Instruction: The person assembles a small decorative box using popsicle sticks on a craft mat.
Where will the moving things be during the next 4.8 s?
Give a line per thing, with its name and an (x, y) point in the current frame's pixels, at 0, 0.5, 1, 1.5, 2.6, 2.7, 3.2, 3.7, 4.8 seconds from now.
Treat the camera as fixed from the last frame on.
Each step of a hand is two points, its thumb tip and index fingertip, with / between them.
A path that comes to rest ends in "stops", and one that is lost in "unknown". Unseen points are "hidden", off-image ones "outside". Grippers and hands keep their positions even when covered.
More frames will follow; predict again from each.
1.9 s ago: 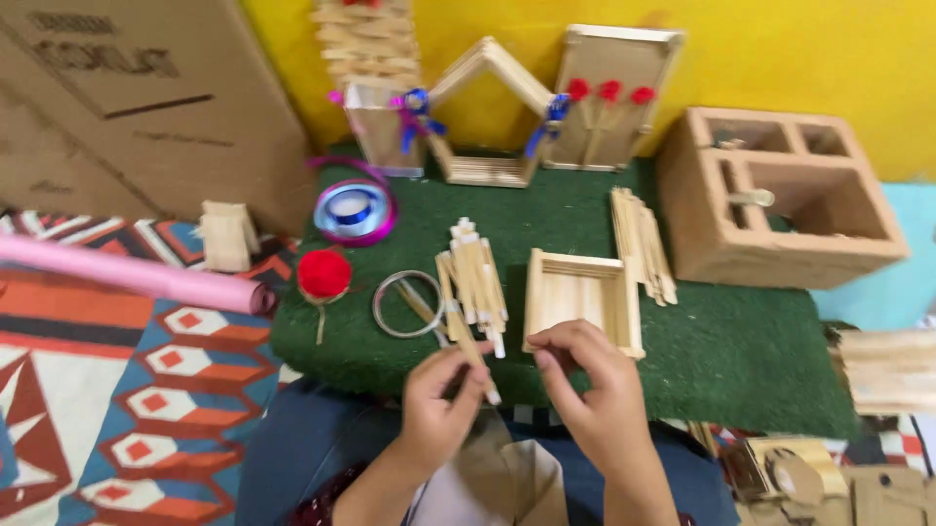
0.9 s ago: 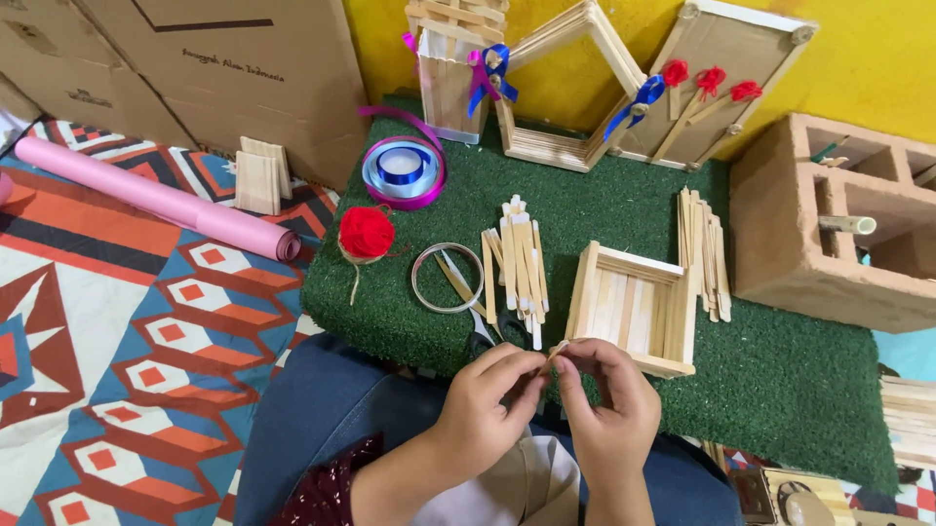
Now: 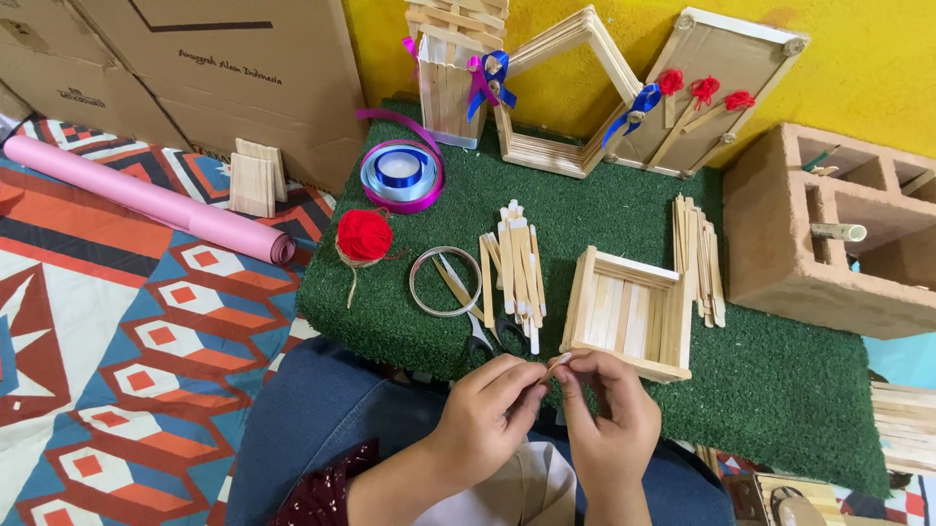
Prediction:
right hand: (559, 377)/(575, 363) (557, 377)/(568, 362) (557, 377)/(573, 363) (557, 377)/(570, 362) (560, 375)/(569, 367) (556, 380)/(567, 373) (560, 378)/(582, 341) (559, 380)/(574, 363) (565, 379)/(575, 368)

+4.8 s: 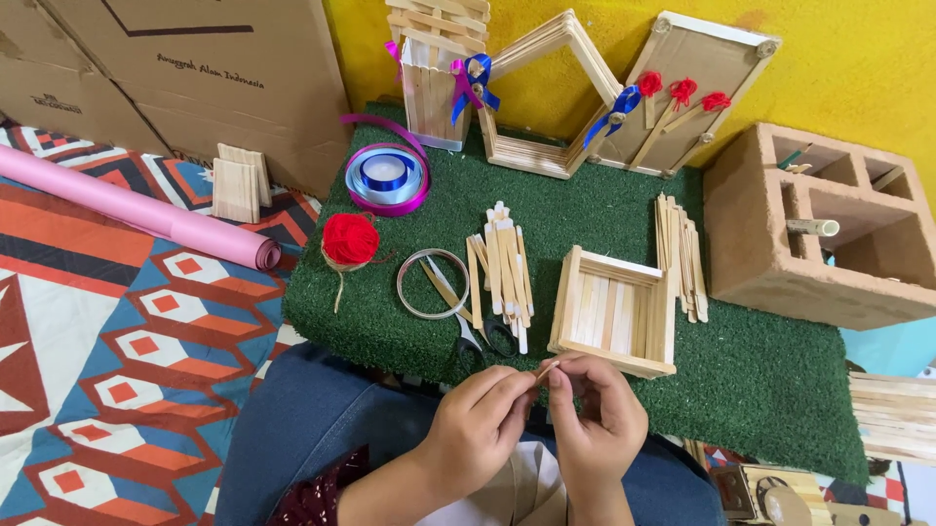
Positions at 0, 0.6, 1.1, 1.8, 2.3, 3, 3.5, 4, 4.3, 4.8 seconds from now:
right hand: (551, 376)/(561, 366) (555, 375)/(566, 366) (558, 380)/(562, 376) (561, 383)/(565, 377) (565, 390)/(572, 385) (550, 382)/(558, 372) (540, 388)/(558, 377) (556, 379)/(562, 369) (561, 383)/(563, 377) (662, 381)/(654, 386)

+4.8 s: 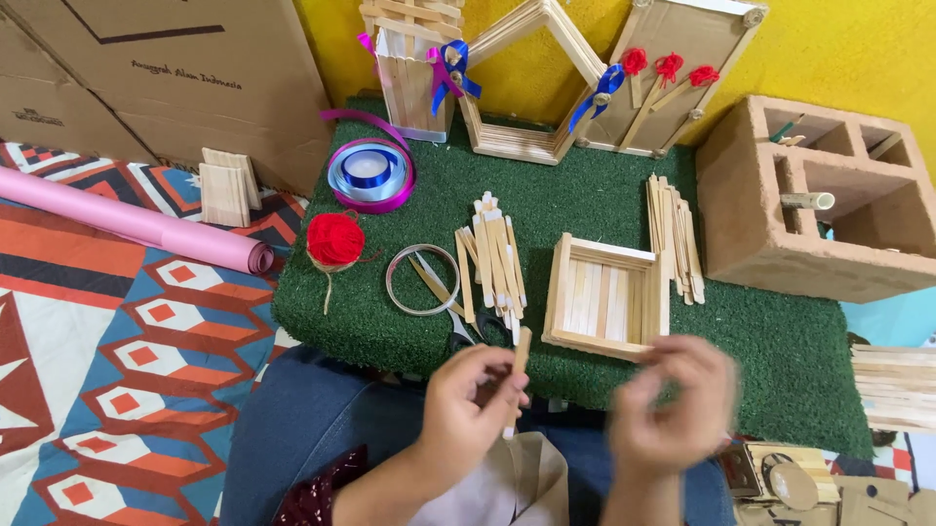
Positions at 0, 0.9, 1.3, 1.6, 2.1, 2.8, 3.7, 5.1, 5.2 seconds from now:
wooden popsicle stick with taped ends: (516, 381) (470, 347) (469, 345) (466, 342) (464, 334) (471, 336) (447, 344) (464, 328) (463, 328)
small white scrap of tape backing: hidden (787, 358) (772, 339) hidden hidden hidden (708, 327) stops
left hand: (523, 387)/(522, 368) (466, 340)/(468, 320) (464, 339)/(465, 317) (455, 334)/(453, 313) (446, 330)/(444, 311) (450, 332)/(450, 322) (493, 362)/(498, 356) (487, 361)/(483, 361) (486, 362)/(482, 362)
right hand: (653, 366)/(644, 371) (791, 370)/(797, 357) (799, 359)/(796, 344) (789, 368)/(794, 320) (762, 347)/(757, 331) (752, 347)/(753, 333) (504, 383)/(510, 363) stops

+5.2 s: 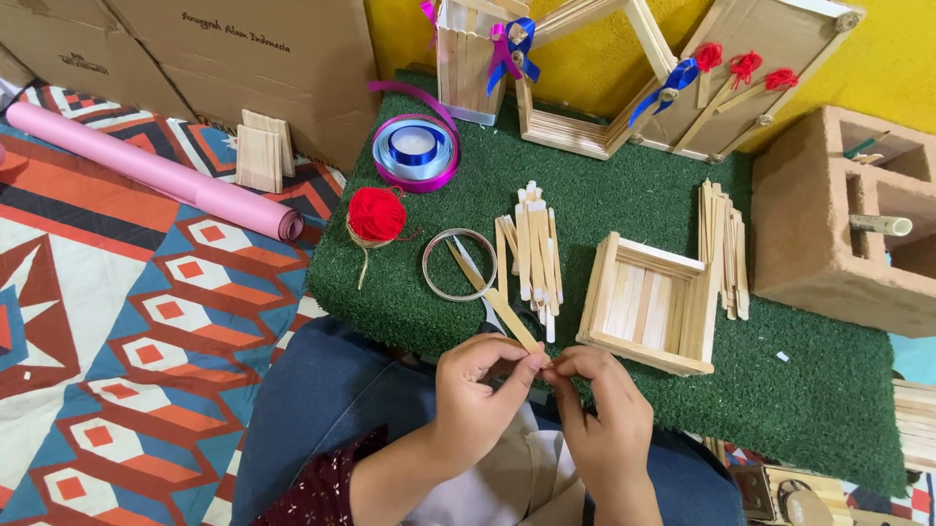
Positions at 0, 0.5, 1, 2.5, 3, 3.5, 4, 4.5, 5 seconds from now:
right hand: (552, 380)/(561, 371) (556, 386)/(551, 367) (553, 379)/(556, 349) (546, 383)/(541, 362) (549, 382)/(546, 364) (547, 379)/(551, 365) (546, 380)/(545, 367) (544, 377)/(549, 360) (548, 378)/(554, 365)

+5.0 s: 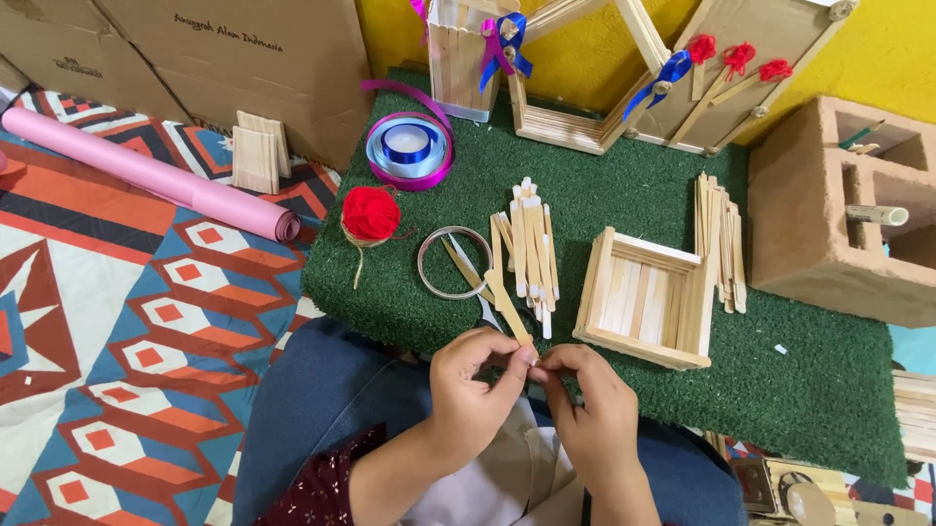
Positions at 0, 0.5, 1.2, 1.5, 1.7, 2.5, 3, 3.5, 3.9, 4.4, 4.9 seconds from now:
wooden popsicle stick with taped ends: (512, 317) (512, 316) (510, 320) (514, 320) (507, 318) (506, 316) (536, 316) (542, 315) (539, 320) (543, 318) (540, 328)
left hand: (529, 356)/(522, 358) (530, 356)/(520, 355) (526, 358)/(517, 355) (528, 357)/(520, 356) (527, 357)/(521, 357) (524, 355)/(516, 350) (529, 358)/(531, 349) (529, 361)/(535, 350) (529, 360)/(532, 349) (531, 360)/(536, 333) (530, 359)/(533, 335)

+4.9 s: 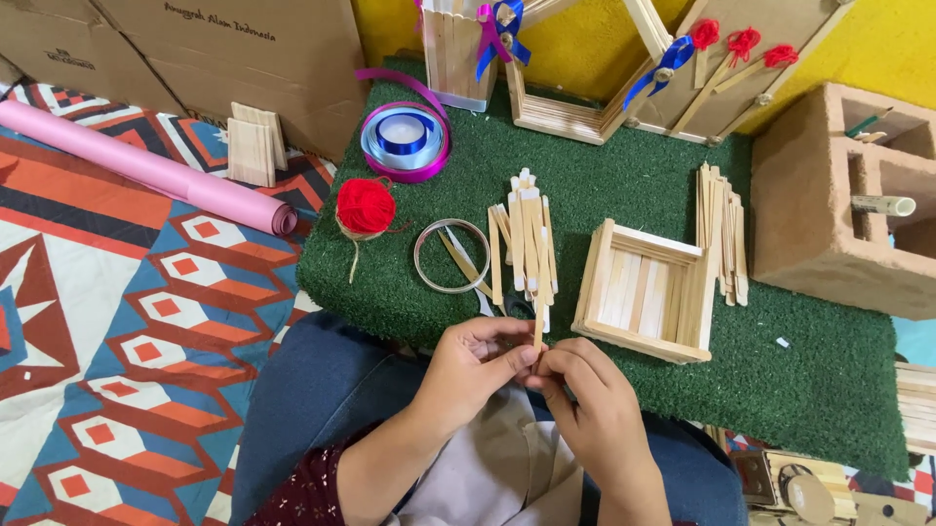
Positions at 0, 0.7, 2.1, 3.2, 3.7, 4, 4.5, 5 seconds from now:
wooden popsicle stick with taped ends: (538, 324) (545, 325) (531, 421) (522, 418) (538, 438) (526, 420) (531, 432) (531, 430)
left hand: (529, 355)/(531, 331) (539, 367)/(545, 341) (548, 392)/(557, 381) (547, 390)/(553, 377) (554, 400)/(562, 393) (550, 396)/(556, 383) (558, 407)/(562, 394) (556, 400)/(561, 389)
right hand: (533, 380)/(541, 369) (551, 374)/(556, 366) (565, 372)/(575, 363) (566, 381)/(574, 364) (565, 382)/(575, 367) (575, 384)/(579, 369) (579, 376)/(587, 364) (573, 385)/(580, 369)

